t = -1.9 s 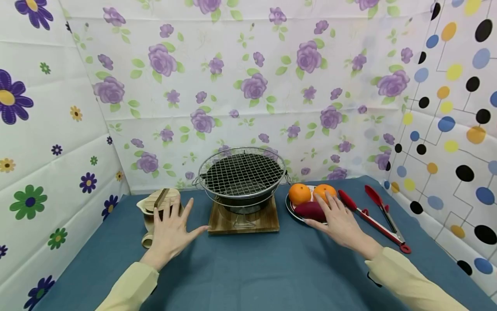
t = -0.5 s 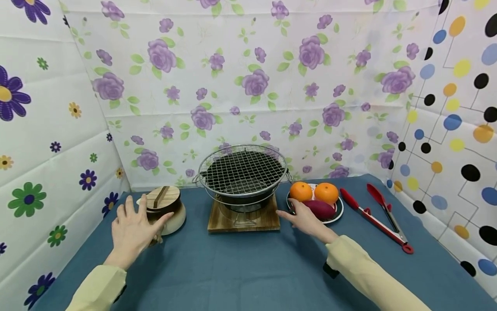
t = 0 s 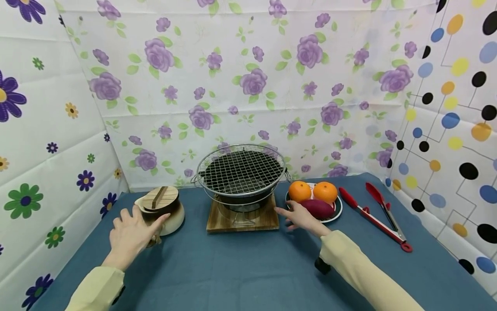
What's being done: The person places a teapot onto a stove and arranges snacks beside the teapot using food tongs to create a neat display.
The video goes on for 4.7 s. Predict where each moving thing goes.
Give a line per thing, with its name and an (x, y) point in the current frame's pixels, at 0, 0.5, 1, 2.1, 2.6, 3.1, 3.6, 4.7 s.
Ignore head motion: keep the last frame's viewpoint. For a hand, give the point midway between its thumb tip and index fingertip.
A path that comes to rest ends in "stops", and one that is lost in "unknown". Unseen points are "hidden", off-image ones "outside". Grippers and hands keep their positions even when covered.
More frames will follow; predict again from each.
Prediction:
brown and cream teapot with wooden lid: (162, 210) (162, 210) (162, 210) (162, 210) (161, 210) (162, 210) (159, 206) (150, 193)
left hand: (151, 209) (153, 220) (155, 222) (159, 226) (157, 227) (154, 223) (151, 219) (135, 208)
right hand: (278, 203) (274, 206) (271, 208) (270, 208) (269, 210) stops

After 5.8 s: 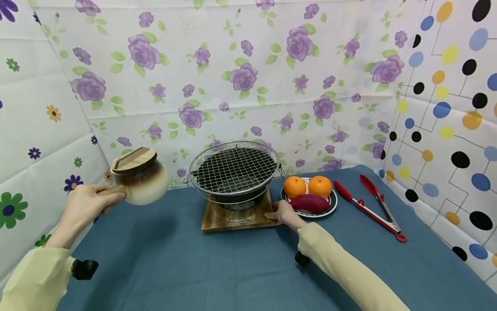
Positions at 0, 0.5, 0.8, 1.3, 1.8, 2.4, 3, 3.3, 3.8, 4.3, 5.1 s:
brown and cream teapot with wooden lid: (140, 177) (153, 167) (155, 165) (161, 158) (169, 150) (188, 144) (203, 142) (209, 141) (216, 142) stops
left hand: (125, 192) (136, 182) (138, 180) (144, 173) (152, 167) (172, 158) (186, 156) (194, 154) (201, 155) stops

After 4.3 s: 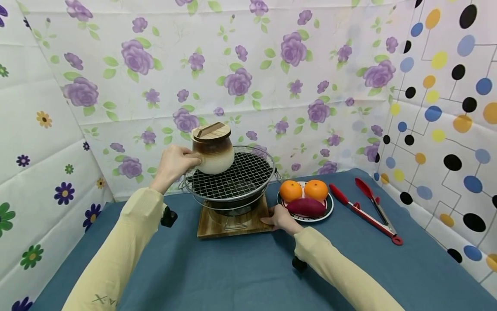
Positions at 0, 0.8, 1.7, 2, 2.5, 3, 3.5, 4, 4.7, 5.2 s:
left hand: (198, 160) (199, 161) (199, 161) (199, 160) (196, 159) (187, 156) (178, 159) (173, 166) (172, 175) (174, 182)

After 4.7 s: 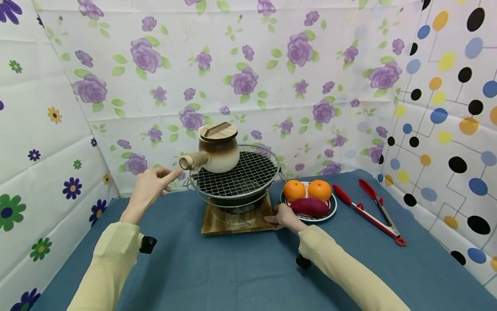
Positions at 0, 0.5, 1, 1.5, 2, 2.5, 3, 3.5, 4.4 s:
left hand: (179, 172) (181, 179) (183, 186) (185, 192) (191, 199) (196, 203) (200, 206) (203, 208) (203, 209)
right hand: (263, 215) (266, 210) (271, 203) (276, 199) (289, 191) (303, 187) (318, 186) (338, 188) (364, 206)

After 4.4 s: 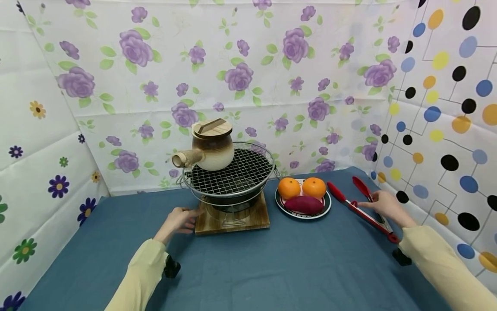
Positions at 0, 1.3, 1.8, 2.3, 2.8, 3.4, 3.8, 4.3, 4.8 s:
red and steel food tongs: (364, 208) (364, 208) (364, 208) (364, 208) (366, 206) (365, 199) (365, 194) (360, 195) (355, 196)
left hand: (196, 208) (202, 220) stops
right hand: (358, 204) (362, 214) stops

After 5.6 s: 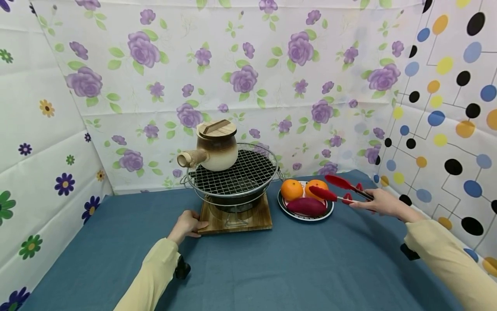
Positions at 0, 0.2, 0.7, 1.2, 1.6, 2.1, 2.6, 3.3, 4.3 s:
red and steel food tongs: (355, 198) (354, 198) (352, 199) (351, 199) (350, 200) (350, 199) (352, 195) (351, 189) (346, 181)
orange: (317, 190) (317, 190) (317, 190) (317, 190) (317, 190) (317, 189) (320, 183) (319, 174) (313, 165)
right hand: (351, 198) (350, 199) (348, 201) (349, 205) (345, 204) (345, 199) (348, 195) (348, 197) (343, 190)

